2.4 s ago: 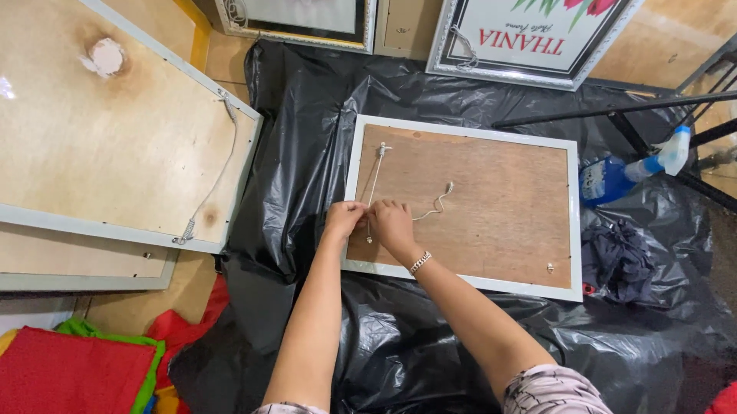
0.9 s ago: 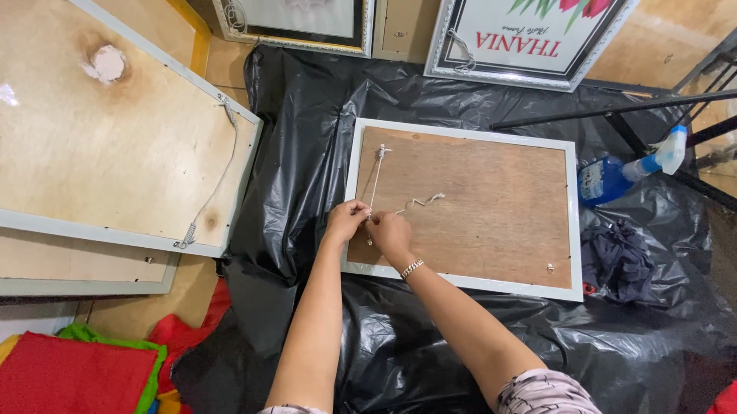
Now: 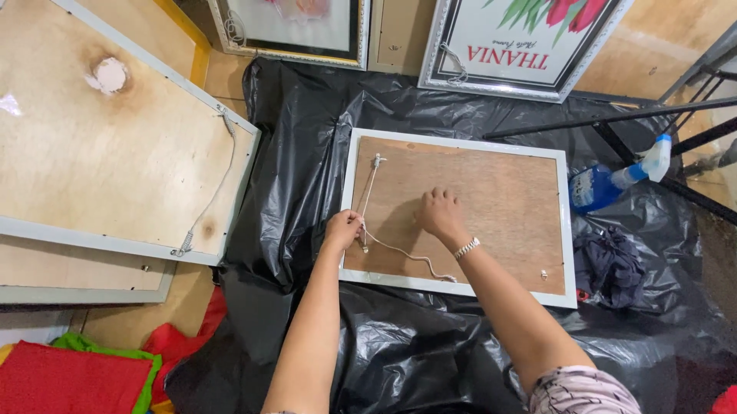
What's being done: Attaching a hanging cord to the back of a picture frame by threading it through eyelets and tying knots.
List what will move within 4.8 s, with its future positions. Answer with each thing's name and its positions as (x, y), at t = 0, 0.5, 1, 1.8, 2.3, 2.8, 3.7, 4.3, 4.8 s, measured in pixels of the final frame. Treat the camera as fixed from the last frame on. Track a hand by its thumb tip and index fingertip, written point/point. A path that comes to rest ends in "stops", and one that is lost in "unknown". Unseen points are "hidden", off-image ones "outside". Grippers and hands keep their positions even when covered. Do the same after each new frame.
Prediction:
right hand: (423, 208)/(428, 201) (395, 194)/(393, 182) (369, 225)/(370, 222) (364, 231)/(362, 228) (365, 231)/(368, 231) (372, 231)/(375, 233) (366, 227)/(367, 225) (355, 232)/(360, 237) (366, 232)/(370, 233)

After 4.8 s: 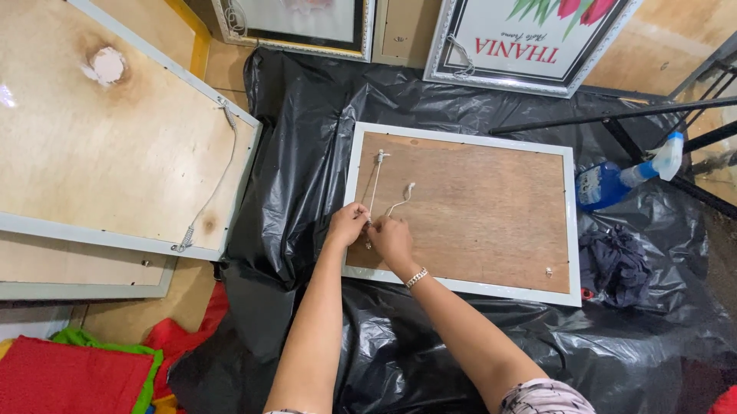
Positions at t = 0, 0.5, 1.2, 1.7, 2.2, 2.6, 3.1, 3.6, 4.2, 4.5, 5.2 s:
right hand: (370, 230)/(374, 230) (400, 217)/(401, 225) (374, 228)/(375, 226) (371, 227)/(373, 226) (362, 230)/(366, 227) (369, 231)/(374, 232) (377, 232)/(377, 238) (377, 231)/(381, 224) (372, 229)/(371, 229) (365, 230)/(367, 231) (370, 231)/(375, 233)

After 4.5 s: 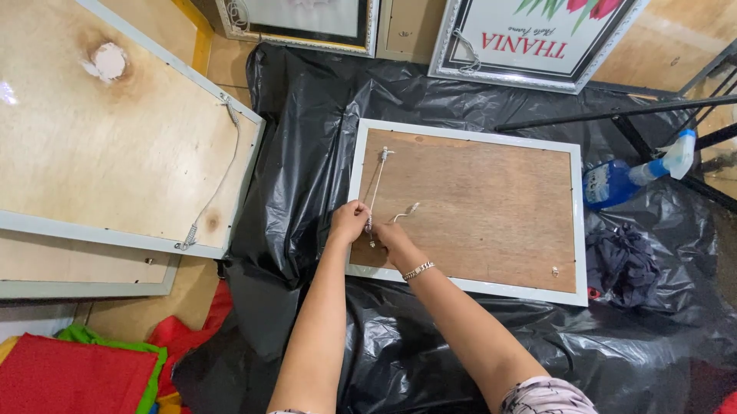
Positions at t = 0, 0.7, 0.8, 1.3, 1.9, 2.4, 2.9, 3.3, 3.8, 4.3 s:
right hand: (367, 229)/(369, 229) (372, 229)/(377, 232) (373, 228)/(378, 229) (392, 229)/(390, 234) (377, 230)/(378, 224) (373, 226)/(377, 226) (371, 228)/(373, 231) (368, 223)/(370, 226) (374, 231)/(379, 229) (374, 226)/(378, 232)

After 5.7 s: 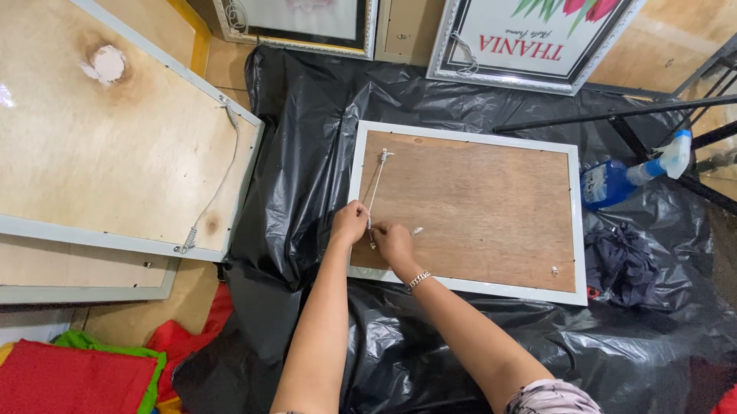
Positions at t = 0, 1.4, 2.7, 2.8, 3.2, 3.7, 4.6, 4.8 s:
right hand: (371, 231)/(372, 230) (377, 240)/(379, 245) (372, 235)/(369, 235) (375, 234)/(370, 232) (365, 237)/(371, 238) (374, 235)/(379, 239) (377, 236)/(383, 235) (375, 238)/(375, 237)

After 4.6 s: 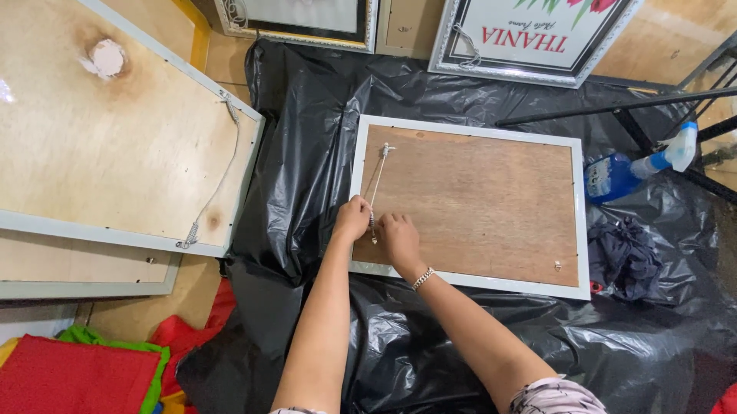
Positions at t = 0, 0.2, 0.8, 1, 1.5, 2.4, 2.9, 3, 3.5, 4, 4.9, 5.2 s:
left hand: (368, 211)/(371, 214) (366, 210)/(370, 213) (370, 211)/(371, 214) (370, 211)/(372, 213) (366, 210)/(370, 213) (367, 231)/(374, 224) (373, 229)/(375, 219) (375, 227)/(376, 218) (373, 223)/(373, 216) (368, 225)/(368, 216) stops
right hand: (377, 230)/(383, 229) (375, 232)/(375, 232) (359, 234)/(367, 232) (368, 234)/(374, 231) (371, 228)/(376, 228) (376, 227)/(374, 230) (379, 230)/(381, 228) (378, 231)/(380, 228) (379, 226)/(381, 223) (376, 227)/(377, 223) (365, 225)/(367, 223) (365, 224)/(367, 223)

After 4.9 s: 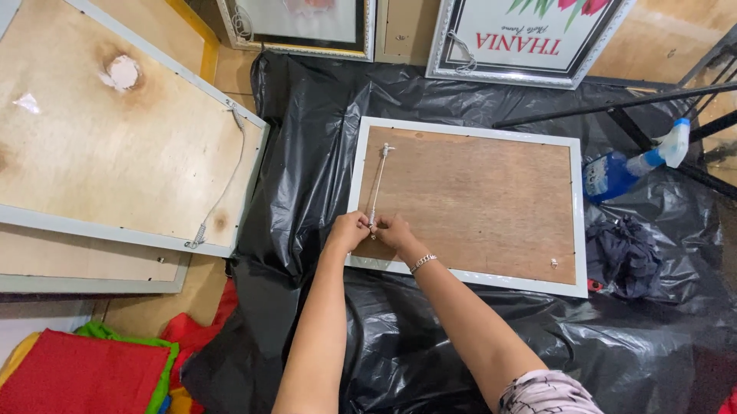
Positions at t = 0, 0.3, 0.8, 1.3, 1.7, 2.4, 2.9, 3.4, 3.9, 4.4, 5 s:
white picture frame with brown backing: (468, 205) (468, 205) (468, 205) (468, 205) (468, 205) (468, 205) (462, 217) (469, 209) (421, 186) (439, 212) (393, 183)
white hanging cord: (373, 209) (373, 210) (371, 208) (371, 196) (371, 192) (314, 143) stops
left hand: (367, 233)/(367, 227) (368, 232)/(367, 231) (348, 215)/(349, 209) (374, 203)/(369, 205) (370, 200)/(369, 201) (293, 207)/(289, 203) (344, 222)/(340, 226) (355, 196)/(340, 204) (300, 157)/(271, 161) (315, 157)/(280, 158) (298, 203)/(263, 152)
right hand: (369, 231)/(371, 229) (369, 229)/(371, 229) (375, 225)/(375, 223) (376, 217)/(371, 213) (365, 214)/(366, 215) (534, 218)/(537, 216) (563, 234)/(580, 236) (568, 228)/(579, 242) (504, 243)/(512, 250) (485, 192)/(491, 189) (442, 87)/(455, 91)

